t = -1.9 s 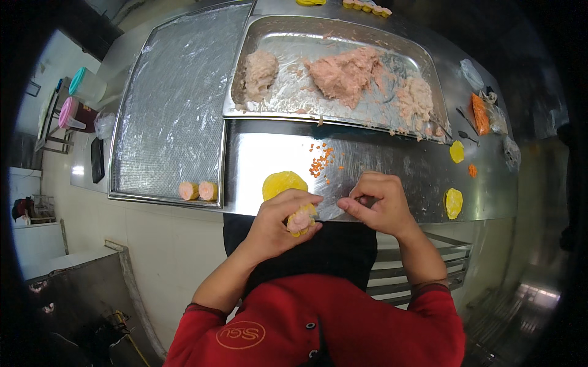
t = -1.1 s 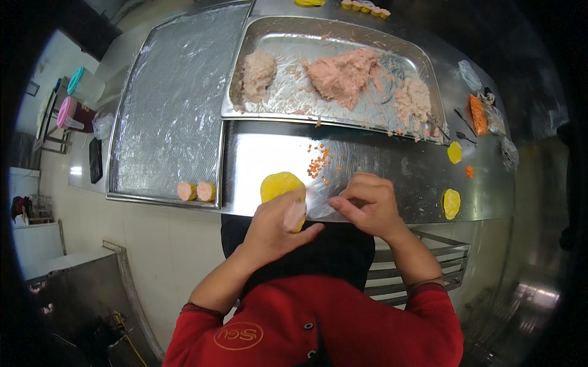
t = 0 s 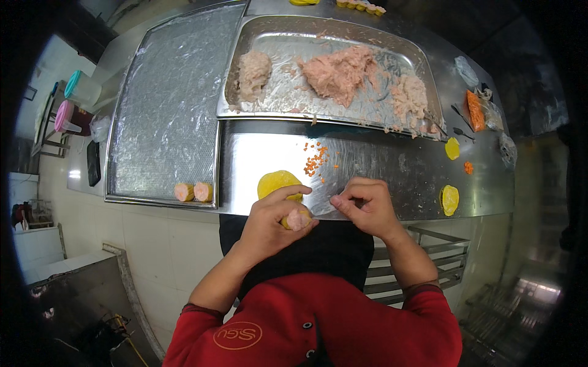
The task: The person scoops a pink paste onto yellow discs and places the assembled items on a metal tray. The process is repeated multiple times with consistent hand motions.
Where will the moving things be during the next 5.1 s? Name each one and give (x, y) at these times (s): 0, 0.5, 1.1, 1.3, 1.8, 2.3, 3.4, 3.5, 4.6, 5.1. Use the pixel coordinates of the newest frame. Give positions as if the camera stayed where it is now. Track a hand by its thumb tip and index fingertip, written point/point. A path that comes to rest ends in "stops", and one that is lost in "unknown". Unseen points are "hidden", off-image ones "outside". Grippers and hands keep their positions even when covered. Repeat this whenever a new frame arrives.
small metal spatula: (323, 206) (302, 221) (323, 212) (312, 226) (313, 205) (317, 202) (310, 215) (301, 220) (301, 221) (314, 189)
yellow dumpling with pink filling: (296, 219) (294, 223) (298, 220) (295, 219) (289, 217) (297, 214) (289, 223) (294, 225) (291, 224) (283, 208)
left hand: (311, 220)/(309, 200) (311, 225)/(304, 218) (313, 225)/(311, 204) (312, 229)/(307, 217) (305, 216)/(296, 211) (315, 217)/(306, 201) (312, 223)/(302, 220) (314, 225)/(304, 219) (309, 226)/(302, 218) (302, 214)/(293, 189)
right hand: (331, 204)/(341, 205) (314, 214)/(327, 209) (329, 207)/(341, 205) (316, 215)/(327, 210) (317, 202)/(329, 203) (322, 196)/(330, 198) (313, 210)/(326, 204) (315, 211)/(323, 204) (309, 210)/(321, 205) (316, 186)/(323, 183)

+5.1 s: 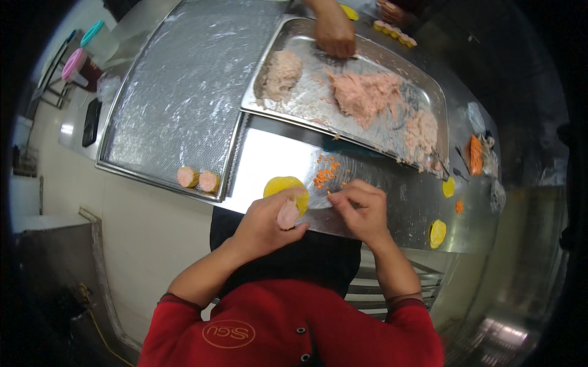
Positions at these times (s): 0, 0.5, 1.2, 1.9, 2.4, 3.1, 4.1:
small metal spatula: (322, 202) (298, 92) (302, 118) (319, 212) (316, 205) (334, 203) (314, 219)
yellow dumpling with pink filling: (288, 215) (275, 212) (269, 199) (291, 214) (288, 216) (290, 220) (291, 227)
left hand: (305, 224)/(302, 197) (294, 220)/(284, 205) (290, 203)/(280, 195) (312, 221)/(304, 210) (310, 221)/(305, 204) (309, 229)/(299, 218) (311, 236)/(304, 225)
right hand: (325, 200)/(331, 197) (316, 97)/(307, 90) (327, 123)/(315, 116) (345, 213)/(329, 202) (341, 209)/(330, 200) (347, 213)/(344, 202) (342, 221)/(329, 215)

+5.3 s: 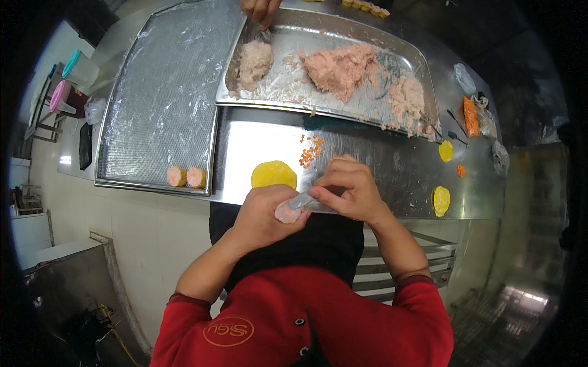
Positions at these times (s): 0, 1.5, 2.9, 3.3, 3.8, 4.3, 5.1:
small metal spatula: (301, 200) (366, 172) (368, 168) (364, 164) (334, 182) (368, 97) (347, 96)
yellow dumpling with pink filling: (288, 212) (153, 159) (168, 176) (164, 176) (158, 176) stops
yellow dumpling wrapper: (274, 177) (274, 177) (274, 177) (274, 177) (278, 183) (260, 170) (278, 184)
left hand: (307, 216)/(298, 208) (160, 165)/(157, 152) (168, 195)/(168, 169) (175, 190)/(172, 160) (279, 198)/(278, 190) (243, 164)/(245, 161) (270, 183)/(272, 171)
right hand: (311, 196)/(322, 191) (373, 171)/(375, 177) (375, 168)/(377, 174) (370, 175)/(370, 171) (344, 191)/(345, 181) (378, 108)/(373, 97) (370, 103)/(361, 97)

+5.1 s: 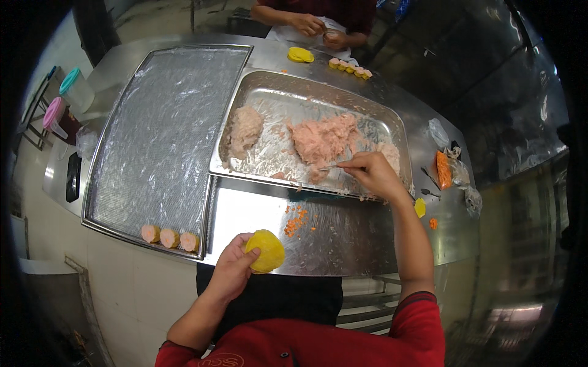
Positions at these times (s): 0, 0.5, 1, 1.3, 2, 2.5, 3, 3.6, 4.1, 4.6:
small metal spatula: (329, 166) (329, 180) (311, 210) (288, 231) (290, 265) (285, 266) (283, 272) (293, 269) stops
yellow dumpling wrapper: (265, 250) (268, 251) (289, 224) (275, 224) (276, 267) (272, 265) (268, 272) (269, 271) (276, 276) (270, 272)
left hand: (258, 249)/(259, 237) (259, 249)/(267, 236) (263, 219)/(283, 207) (258, 227)/(273, 207) (291, 275)/(287, 259) (283, 272)/(284, 251) (281, 279)/(278, 262) (283, 277)/(281, 264) (289, 280)/(289, 266) (286, 285)/(280, 270)
right hand: (350, 173)/(342, 167) (338, 178)/(334, 175) (319, 223)/(313, 209) (299, 248)/(293, 232) (314, 277)/(296, 264) (315, 277)/(294, 267) (308, 280)/(292, 268) (306, 267)/(315, 267) (307, 270)/(314, 267) (303, 265)/(310, 264)

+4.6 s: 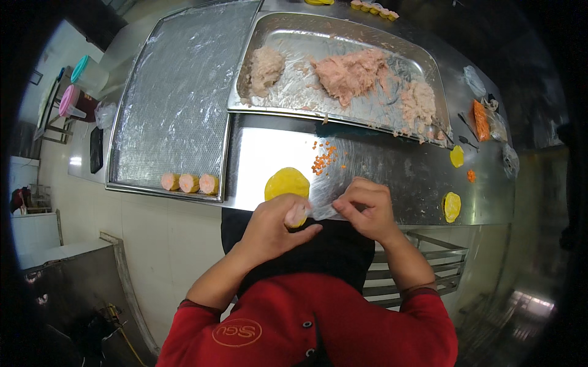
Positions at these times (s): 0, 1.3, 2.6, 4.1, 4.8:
small metal spatula: (324, 211) (311, 225) (309, 220) (312, 207) (298, 93)
yellow dumpling wrapper: (296, 216) (301, 223) (298, 224) (297, 217) (288, 206)
left hand: (312, 229)/(306, 212) (319, 229)/(309, 222) (318, 227)/(308, 222) (317, 219)/(308, 212) (307, 211)/(296, 195)
right hand: (331, 206)/(339, 206) (319, 216)/(328, 213) (319, 212)/(327, 208) (320, 201)/(329, 198) (324, 107)/(319, 98)

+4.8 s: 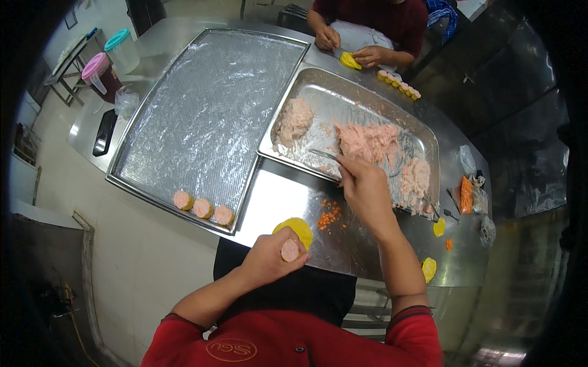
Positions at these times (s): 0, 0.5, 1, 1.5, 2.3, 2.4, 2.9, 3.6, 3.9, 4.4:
small metal spatula: (323, 154) (302, 141) (306, 142) (321, 191) (313, 261) (311, 256) (337, 247) (311, 267) (309, 267) (333, 254)
yellow dumpling wrapper: (290, 250) (288, 254) (288, 252) (287, 240) (303, 260) (301, 259) (303, 251) (300, 269) (300, 269) (301, 254)
left hand: (307, 258)/(300, 243) (306, 260)/(298, 247) (305, 257)/(295, 248) (307, 246)/(297, 237) (321, 267)/(315, 258) (320, 265)/(313, 257) (318, 264)/(318, 244) (318, 272)/(309, 265) (317, 272)/(309, 264) (317, 269)/(312, 244)
right hand: (342, 172)/(339, 162) (320, 149)/(314, 142) (324, 148)/(318, 144) (344, 199)/(332, 188) (342, 260)/(327, 254) (341, 257)/(327, 250) (349, 252)/(343, 244) (326, 261)/(328, 254) (324, 260)/(327, 253) (339, 252)/(342, 248)

